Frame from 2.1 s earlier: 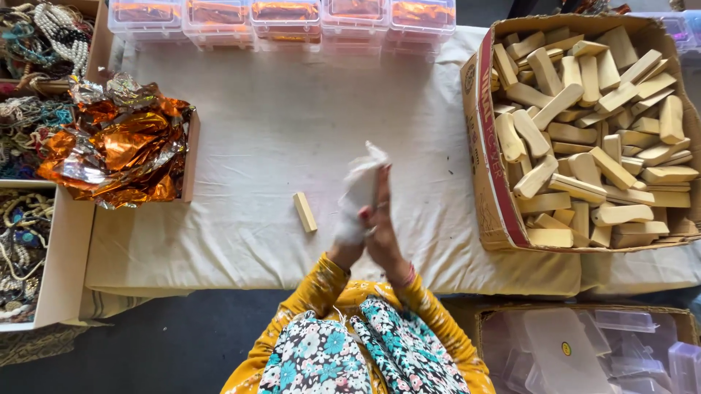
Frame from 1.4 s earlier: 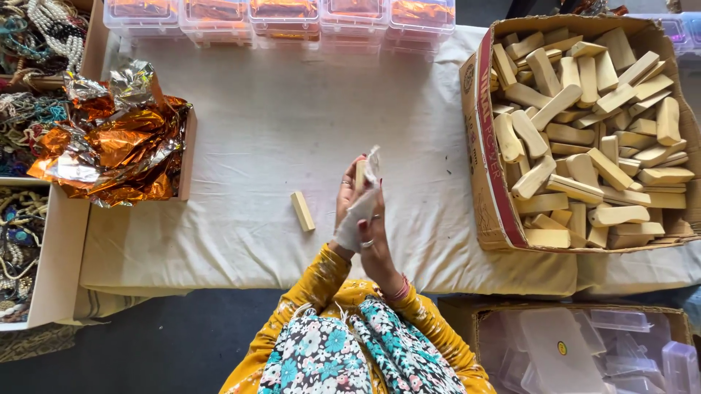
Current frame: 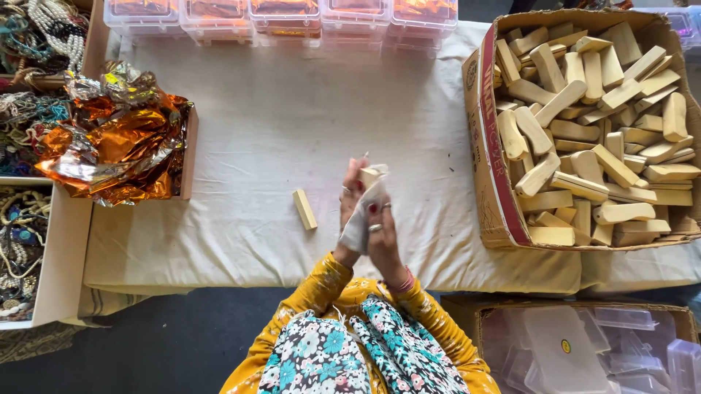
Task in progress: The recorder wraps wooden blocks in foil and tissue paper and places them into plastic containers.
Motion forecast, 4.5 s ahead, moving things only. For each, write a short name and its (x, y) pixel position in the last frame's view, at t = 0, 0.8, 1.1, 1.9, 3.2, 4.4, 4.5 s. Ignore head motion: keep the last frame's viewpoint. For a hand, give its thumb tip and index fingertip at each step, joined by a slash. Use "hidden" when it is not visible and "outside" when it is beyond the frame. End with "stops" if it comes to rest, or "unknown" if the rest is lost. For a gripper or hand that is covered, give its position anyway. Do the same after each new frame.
white cloth: (363, 212) (379, 193) (392, 188) (379, 198) (381, 228) (415, 192) (410, 193)
pale wooden block: (369, 178) (386, 178) hidden hidden (382, 193) (360, 195) (362, 196)
left hand: (357, 184)/(358, 159) (391, 193)/(384, 157) (390, 201)/(385, 167) (380, 201)/(377, 173) (387, 196)/(389, 179) (346, 182)/(364, 164) (348, 183)/(365, 167)
right hand: (376, 206)/(378, 180) (390, 201)/(398, 171) (406, 187)/(411, 158) (399, 194)/(390, 175) (399, 195)/(378, 197) (440, 202)/(433, 185) (429, 208)/(430, 192)

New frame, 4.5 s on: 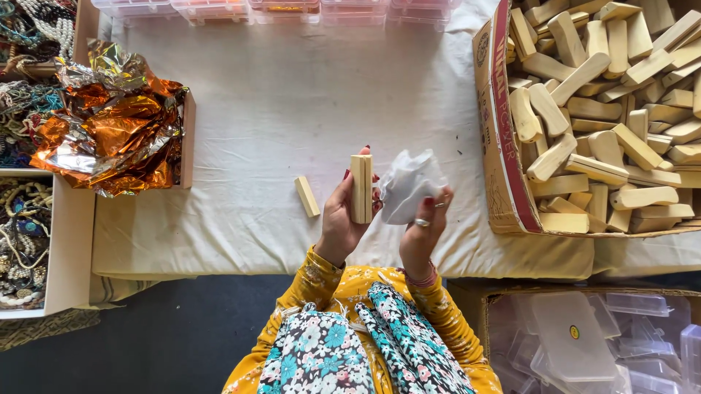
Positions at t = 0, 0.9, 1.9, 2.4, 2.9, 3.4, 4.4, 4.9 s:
white cloth: (412, 184) (373, 193) (370, 196) (357, 205) (378, 193) (386, 184) (371, 192) (343, 204)
pale wooden block: (361, 188) (371, 179) (371, 172) (357, 172) (376, 175) (396, 173) (368, 169) (352, 180)
left hand: (346, 174)/(364, 157) (354, 183)/(374, 164) (356, 179)/(374, 161) (345, 169)/(366, 152) (355, 179)/(355, 161) (374, 194)/(382, 173) (368, 199)/(376, 177) (343, 207)/(360, 196)
right hand: (431, 200)/(432, 183) (380, 190)/(388, 184) (376, 197)/(382, 194) (370, 205)/(377, 180) (385, 193)/(380, 173) (398, 187)/(386, 168) (373, 201)/(382, 165) (353, 218)/(349, 200)

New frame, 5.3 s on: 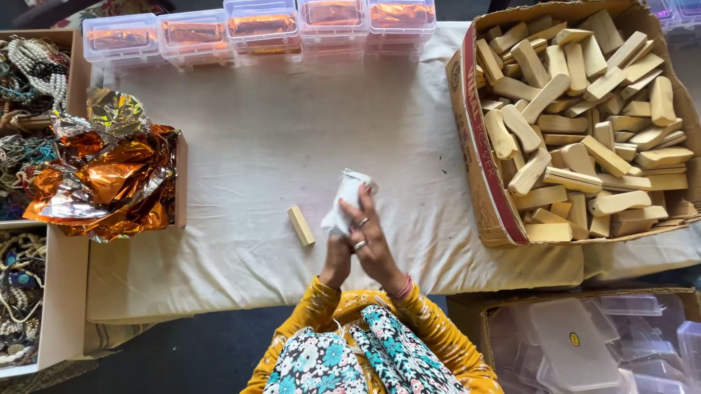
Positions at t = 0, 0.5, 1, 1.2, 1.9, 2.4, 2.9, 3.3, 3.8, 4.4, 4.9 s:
white cloth: (346, 201) (331, 221) (350, 200) (370, 193) (359, 191) (374, 205) (354, 202) (371, 199) (365, 217) (392, 198) (391, 199)
pale wooden block: (341, 192) (339, 180) hidden hidden hidden (370, 198) (372, 195) (365, 195) (356, 196) (390, 229) (393, 225)
left hand: (354, 227)/(358, 210) (347, 219)/(346, 196) (346, 212)/(361, 202) (369, 227)/(376, 207) (365, 215)/(361, 197) (365, 216)/(361, 195) (365, 214)/(362, 200) (364, 220)/(353, 195) (345, 209)/(351, 194) (388, 232)/(369, 200) (375, 222)/(371, 209)
right hand: (355, 230)/(341, 203) (352, 237)/(342, 205) (359, 231)/(352, 197) (379, 205)/(379, 183) (375, 218)/(381, 186) (383, 218)/(384, 193) (379, 216)/(369, 204) (384, 210)/(372, 202) (384, 215)/(371, 201) (406, 198)/(396, 191) (410, 197)/(398, 191)

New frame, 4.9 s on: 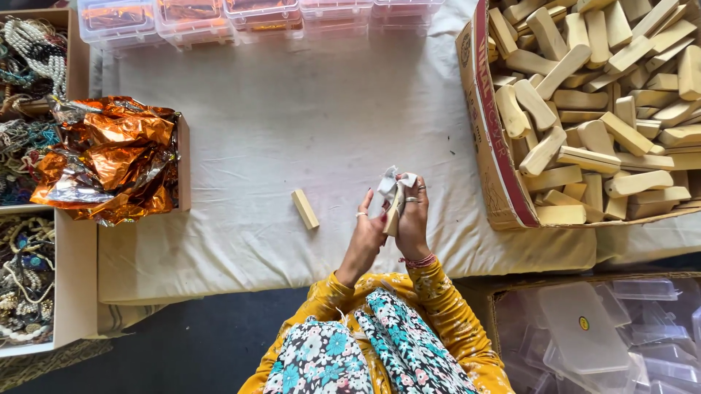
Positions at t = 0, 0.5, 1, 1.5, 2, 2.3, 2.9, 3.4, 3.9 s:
white cloth: (392, 186) (386, 186) (389, 184) (380, 192) (359, 202) (372, 186) (380, 183) (396, 180) (368, 215)
pale wooden block: (394, 213) (392, 215) (389, 217) (379, 175) (365, 168) (369, 174) (385, 194) (403, 214) (377, 205)
left hand: (376, 210)/(372, 196) (378, 215)/(378, 188) (377, 215)/(381, 219) (364, 198)/(373, 178) (352, 192)/(356, 171) (369, 209)/(375, 212) (391, 218)/(379, 182) (409, 250)/(404, 207) (392, 238)/(359, 178)
right hand: (412, 185)/(400, 179) (397, 192)/(394, 175) (405, 181)/(391, 175) (383, 200)/(392, 172) (374, 213)/(366, 181) (386, 190)/(380, 164) (392, 193)/(390, 170) (422, 179)/(400, 174) (390, 199)/(366, 199)

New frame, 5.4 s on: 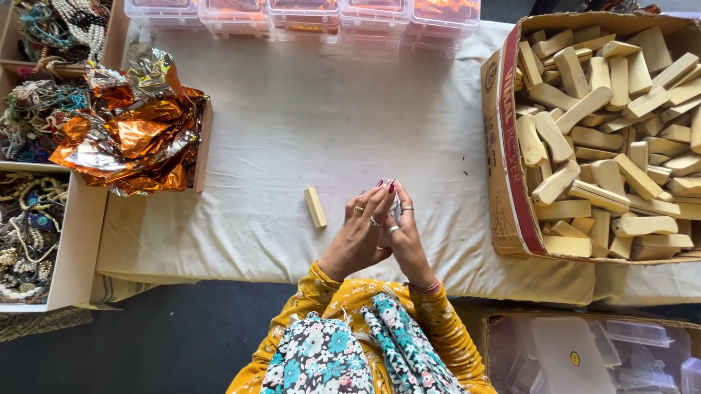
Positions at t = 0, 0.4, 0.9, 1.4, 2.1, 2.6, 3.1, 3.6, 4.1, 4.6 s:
white cloth: (394, 205) (401, 203) (394, 210) (396, 203) (383, 214) (384, 205) (377, 184) (384, 181) (386, 176) (385, 188)
pale wooden block: hidden (402, 243) (397, 238) (384, 187) (391, 205) (373, 178) (375, 186) (378, 194) (380, 203) (371, 190)
left hand: (393, 245)/(389, 186) (404, 267)/(398, 197) (405, 264)/(390, 186) (398, 223)/(373, 163) (406, 240)/(370, 172) (389, 219)/(368, 158) (354, 185)/(379, 169) (352, 184)/(398, 185) (363, 195)/(406, 195) (357, 187)/(397, 184)
right hand: (383, 217)/(395, 184) (401, 208)/(403, 184) (397, 206)/(399, 182) (384, 211)/(396, 178) (406, 205)/(388, 197) (403, 205)/(383, 184) (371, 222)/(373, 178) (385, 214)/(380, 185) (399, 188)/(394, 174) (392, 203)/(392, 184)

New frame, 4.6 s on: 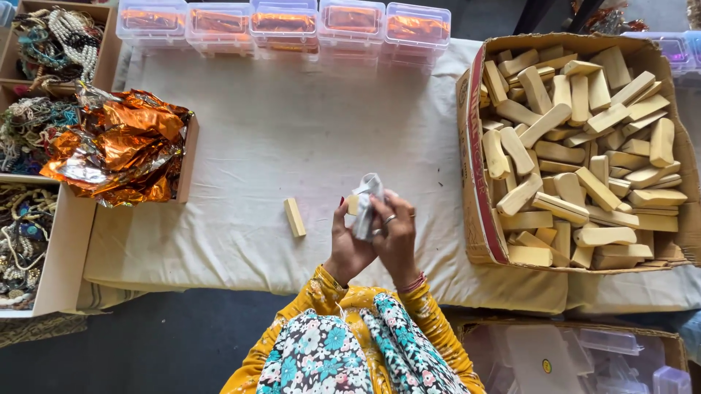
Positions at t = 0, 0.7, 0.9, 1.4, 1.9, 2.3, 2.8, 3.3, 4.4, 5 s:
white cloth: (367, 204) (363, 201) (366, 200) (365, 208) (376, 218) (390, 214) (361, 197) (351, 207) (385, 219) (400, 210)
pale wooden block: (354, 205) (346, 202) hidden hidden hidden (373, 233) (355, 230) (372, 191) (360, 210) (375, 230)
left hand: (341, 202)/(379, 199) (334, 206)/(361, 200) (345, 201)/(375, 202) (354, 209)/(373, 207) (358, 213)/(380, 215) (378, 236)/(380, 226) (337, 202)/(363, 187) (333, 198)/(370, 192) (353, 212)/(350, 198) (379, 235)/(367, 226)
right hand: (374, 218)/(373, 199) (370, 217)/(366, 201) (367, 220)/(367, 203) (371, 221)/(375, 202) (389, 211)/(383, 206) (416, 209)/(397, 200) (364, 221)/(362, 200) (358, 230)/(362, 200) (410, 215)/(393, 207) (414, 210)/(406, 202)

